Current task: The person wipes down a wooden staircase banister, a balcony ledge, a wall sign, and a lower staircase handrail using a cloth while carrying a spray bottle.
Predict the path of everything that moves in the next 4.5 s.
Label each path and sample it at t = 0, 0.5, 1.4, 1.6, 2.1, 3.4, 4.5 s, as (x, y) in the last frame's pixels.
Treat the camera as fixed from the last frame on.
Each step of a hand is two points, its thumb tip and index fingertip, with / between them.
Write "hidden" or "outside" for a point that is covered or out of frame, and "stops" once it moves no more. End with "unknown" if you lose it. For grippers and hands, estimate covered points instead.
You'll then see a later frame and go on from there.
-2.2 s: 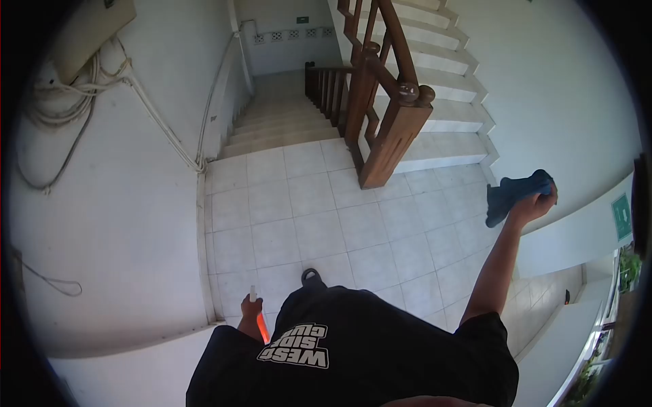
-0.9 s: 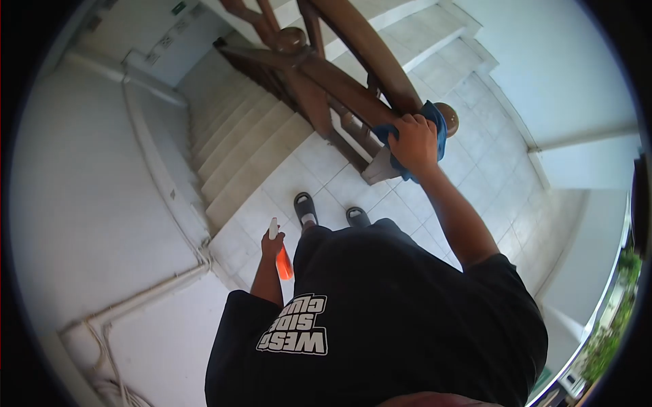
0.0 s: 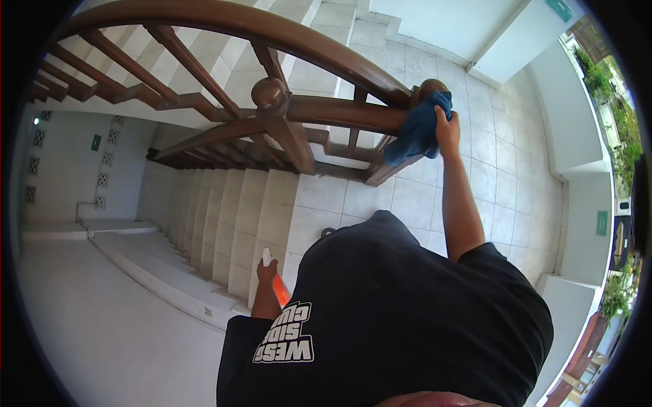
blue cleaning cloth: (420, 130) (431, 178) (264, 84) (266, 109) (268, 107) (392, 100) (294, 145)
orange spray bottle: (277, 283) (281, 280) (248, 167) (245, 201) (239, 240) (234, 221) (232, 203)
left hand: (275, 260)/(270, 255) (279, 257)/(275, 252) (245, 144)/(243, 133) (235, 184)/(230, 175) (234, 214)/(235, 211) (241, 196)/(242, 191) (244, 180)/(248, 175)
right hand: (438, 106)/(443, 112) (459, 168)/(455, 161) (262, 88)/(262, 72) (242, 98)/(243, 89) (272, 118)/(255, 112) (385, 103)/(396, 93) (299, 147)/(294, 143)

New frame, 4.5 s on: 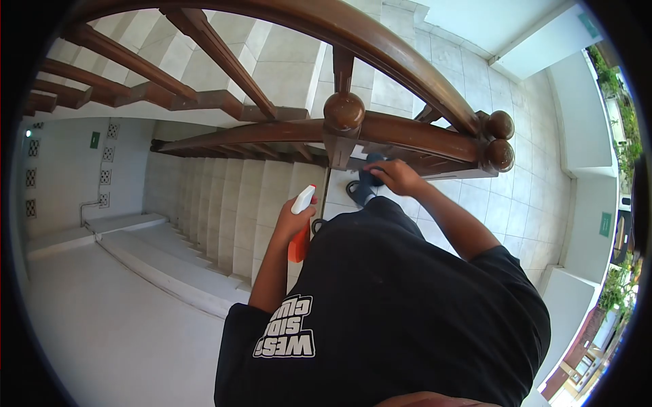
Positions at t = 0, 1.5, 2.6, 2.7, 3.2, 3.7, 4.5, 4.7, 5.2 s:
blue cleaning cloth: (371, 173) (442, 170) (423, 167) (424, 168) (433, 159) (379, 166) (376, 193) (377, 165) (369, 179)
orange spray bottle: (300, 234) (271, 279) (259, 269) (259, 270) (259, 274) (259, 260) (276, 288) (277, 287) (271, 276)
left hand: (312, 209)/(314, 201) (270, 260)/(268, 254) (263, 259)/(259, 251) (263, 260)/(258, 252) (267, 275)/(264, 271) (264, 237)/(263, 233) (279, 274)/(277, 269) (280, 274)/(278, 269) (279, 278)/(276, 274)
right hand: (377, 176)/(369, 170) (475, 176)/(479, 179) (455, 158)/(462, 164) (460, 161)/(466, 164) (440, 155)/(446, 158) (403, 150)/(410, 149) (387, 174)/(385, 166) (385, 157)/(390, 152) (388, 157)/(388, 157)

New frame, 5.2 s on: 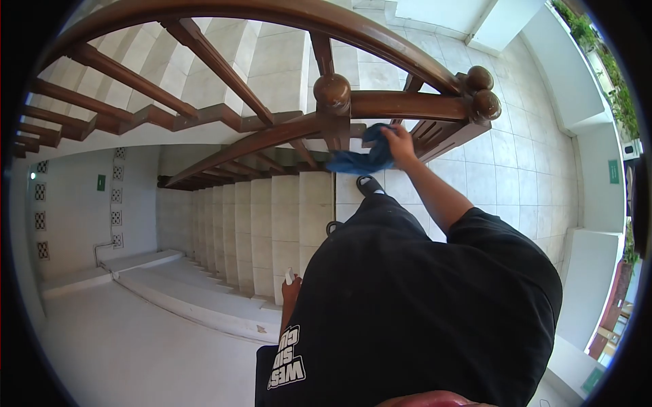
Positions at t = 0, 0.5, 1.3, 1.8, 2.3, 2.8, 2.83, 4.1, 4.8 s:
blue cleaning cloth: (369, 153) (365, 141) (489, 134) (485, 148) (483, 152) (454, 114) (455, 116) (458, 131) (450, 119)
orange spray bottle: (290, 278) (280, 267) (343, 252) (343, 266) (341, 255) (305, 240) (302, 239) (293, 235) (279, 231)
left hand: (299, 278)/(296, 276) (288, 265)/(286, 262) (350, 235)/(344, 231) (348, 248)/(343, 245) (346, 233)/(341, 229) (312, 226)/(308, 223) (309, 224)/(305, 221) (299, 220)/(298, 219) (282, 210)/(281, 209)
right hand: (382, 127)/(383, 129) (372, 132)/(374, 131) (493, 123)/(493, 124) (488, 142)/(490, 138) (483, 144)/(485, 140) (461, 114)/(465, 109) (465, 117)/(468, 109) (456, 94)/(459, 98) (461, 108)/(460, 107)

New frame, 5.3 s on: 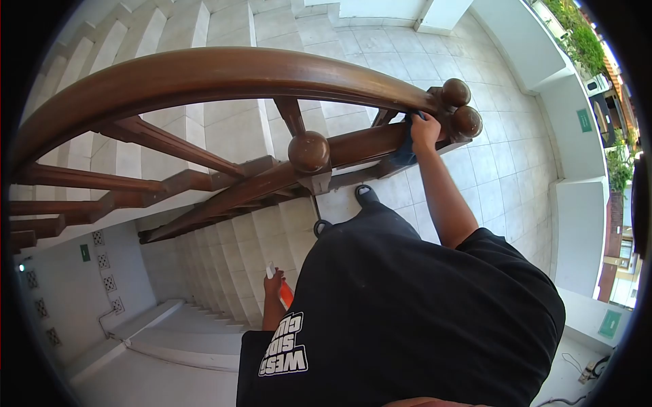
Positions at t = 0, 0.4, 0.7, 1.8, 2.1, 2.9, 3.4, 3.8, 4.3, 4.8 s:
blue cleaning cloth: (405, 146) (397, 155) (414, 134) (410, 151) (412, 149) (312, 106) (364, 150) (299, 137) (296, 138) (161, 179)
orange spray bottle: (283, 289) (282, 290) (283, 282) (284, 296) (284, 299) (282, 293) (286, 291) (286, 298) (292, 301) (297, 312)
left hand: (280, 270)/(278, 267) (281, 273)/(279, 270) (280, 261)/(277, 257) (286, 281)/(283, 278) (285, 284)/(283, 282) (282, 274)/(278, 272) (284, 269)/(281, 266) (286, 281)/(282, 278) (286, 277)/(282, 275) (292, 293)/(289, 292)
right hand: (412, 113)/(414, 112) (414, 118)/(416, 110) (418, 116)/(421, 112) (425, 116)/(432, 116) (421, 115)/(429, 116) (304, 104)/(309, 94) (374, 113)/(375, 104) (204, 109)/(202, 98) (307, 112)/(306, 96) (89, 139)/(94, 132)

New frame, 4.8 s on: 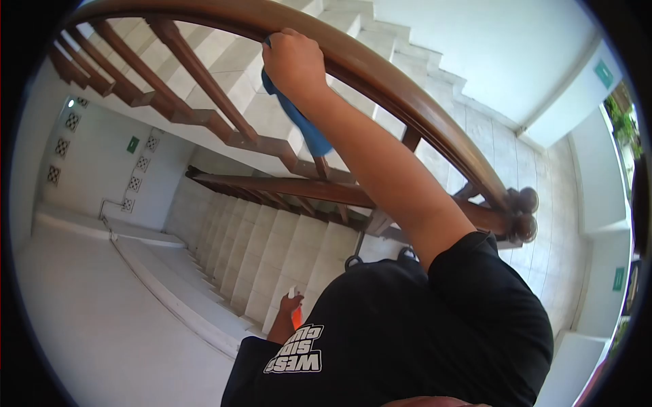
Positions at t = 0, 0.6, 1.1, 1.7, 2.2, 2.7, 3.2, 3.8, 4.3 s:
blue cleaning cloth: (302, 122) (368, 149) (471, 191) (464, 153) (434, 128) (487, 188) (497, 185) (393, 187) (402, 192)
orange spray bottle: (295, 313) (299, 304) (301, 298) (304, 290) (297, 295) (313, 290) (350, 248) (333, 252) (323, 263)
left hand: (302, 295)/(299, 293) (304, 288)/(301, 288) (310, 281)/(306, 280) (314, 269)/(311, 265) (307, 281)/(304, 279) (327, 270)/(324, 264) (367, 231)/(371, 222) (339, 231)/(342, 220) (328, 240)/(330, 231)
right hand: (269, 49)/(275, 48) (366, 102)/(366, 90) (518, 181)/(517, 179) (484, 128)/(480, 128) (445, 109)/(447, 99) (503, 182)/(497, 186) (535, 182)/(532, 161) (395, 182)/(395, 163) (386, 202)/(380, 195)

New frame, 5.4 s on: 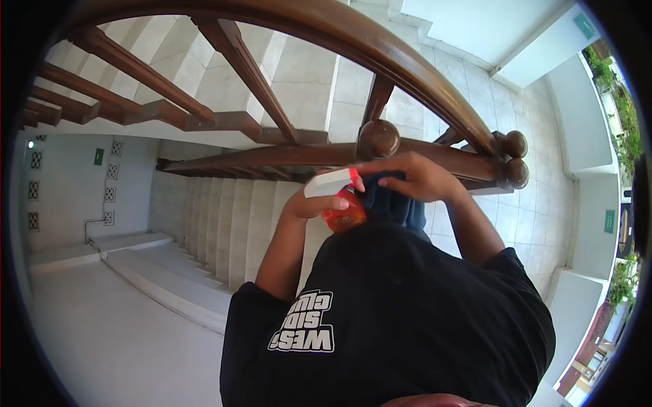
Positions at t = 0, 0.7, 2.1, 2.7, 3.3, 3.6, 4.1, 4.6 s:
blue cleaning cloth: (392, 200) (370, 139) (394, 173) (417, 166) (369, 146) (373, 150) (363, 147) (368, 152)
orange spray bottle: (341, 207) (330, 154) (281, 210) (277, 185) (306, 197) (299, 221) (304, 236) (342, 236)
left hand: (348, 203)/(362, 182) (347, 118)/(340, 111) (298, 196)/(308, 180) (266, 154)/(267, 130) (298, 167)/(299, 157) (287, 194)/(286, 187) (292, 216)/(285, 204) (333, 218)/(322, 205)
right hand: (384, 184)/(362, 168) (383, 135)/(389, 124) (515, 204)/(508, 197) (511, 115)/(506, 109) (369, 147)/(376, 116) (364, 143)/(363, 121) (376, 159)/(371, 121) (375, 158)/(362, 139)

